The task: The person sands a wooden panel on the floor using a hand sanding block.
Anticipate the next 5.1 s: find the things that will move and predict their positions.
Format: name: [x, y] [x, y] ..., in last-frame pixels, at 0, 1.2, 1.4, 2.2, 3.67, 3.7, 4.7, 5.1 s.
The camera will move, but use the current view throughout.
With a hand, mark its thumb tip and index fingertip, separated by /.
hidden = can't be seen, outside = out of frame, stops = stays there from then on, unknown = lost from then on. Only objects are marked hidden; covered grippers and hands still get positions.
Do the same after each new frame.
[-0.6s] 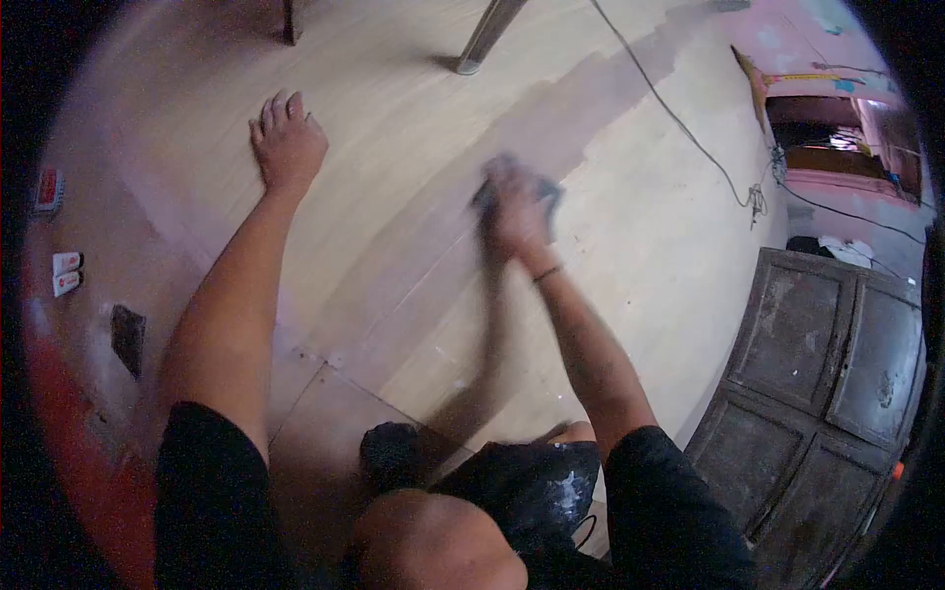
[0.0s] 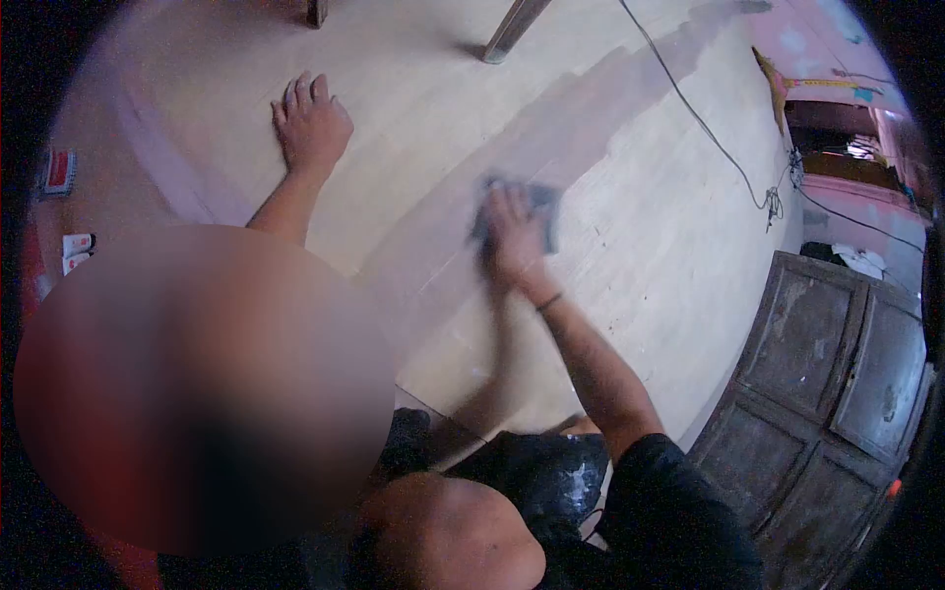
dark gray sanding block: [517, 215] [560, 141] [541, 138] [613, 133] [589, 233] [593, 229] [615, 201] [717, 348]
left hand: [333, 101]/[320, 76] [431, 83]/[423, 48] [431, 83]/[423, 49] [430, 83]/[424, 48] [404, 121]/[391, 98] [420, 130]/[408, 105] [497, 272]/[496, 228] [445, 353]/[409, 330]
right hand: [490, 242]/[482, 206] [539, 173]/[524, 143] [536, 162]/[522, 131] [588, 148]/[579, 121] [604, 238]/[602, 240] [607, 232]/[606, 236] [628, 212]/[625, 207] [714, 355]/[710, 347]

